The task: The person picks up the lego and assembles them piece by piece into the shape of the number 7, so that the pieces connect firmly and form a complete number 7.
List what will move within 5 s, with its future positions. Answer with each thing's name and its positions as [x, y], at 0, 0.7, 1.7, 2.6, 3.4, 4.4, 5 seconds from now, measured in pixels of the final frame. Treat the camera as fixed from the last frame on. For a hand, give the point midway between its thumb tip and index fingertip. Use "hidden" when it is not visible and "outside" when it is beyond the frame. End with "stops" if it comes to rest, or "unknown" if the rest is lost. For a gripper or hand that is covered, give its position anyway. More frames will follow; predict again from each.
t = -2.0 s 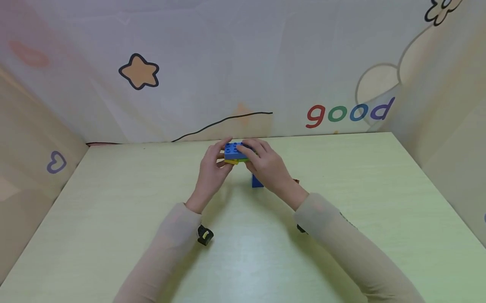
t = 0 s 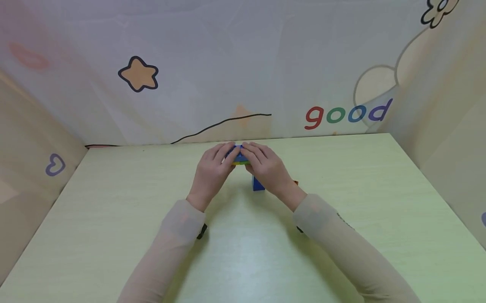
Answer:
brown 2x2 brick: [296, 183] [296, 183] [296, 183] [296, 183] [291, 186] [291, 164] [290, 148]
dark blue brick column with green plate: [257, 183] [257, 182] [258, 182] [261, 171] stops
right hand: [246, 156] [246, 159] [247, 161] [280, 155] [287, 183] [290, 163] [289, 148]

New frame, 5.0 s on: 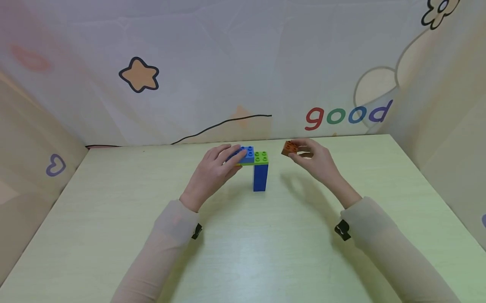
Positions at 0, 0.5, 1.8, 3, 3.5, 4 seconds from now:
brown 2x2 brick: [290, 149] [280, 146] [262, 154] stops
right hand: [290, 149] [280, 146] [263, 155] [261, 161] stops

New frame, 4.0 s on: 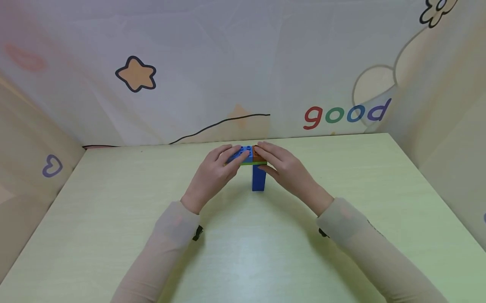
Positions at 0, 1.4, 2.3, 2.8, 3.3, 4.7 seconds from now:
light blue 2x4 brick: [241, 154] [238, 156] [238, 153] [239, 157] [240, 163] [240, 178]
brown 2x2 brick: [259, 154] [259, 154] [260, 153] [260, 156] [260, 162] [258, 177]
yellow 2x2 plate: hidden [235, 167] [233, 163] [234, 165] [234, 170] [234, 186]
dark blue brick column with green plate: [259, 173] [258, 172] [260, 180] [261, 184] [261, 191] [261, 204]
left hand: [246, 160] [234, 159] [232, 155] [233, 156] [233, 161] [233, 177]
right hand: [259, 159] [260, 156] [266, 151] [266, 154] [266, 161] [265, 174]

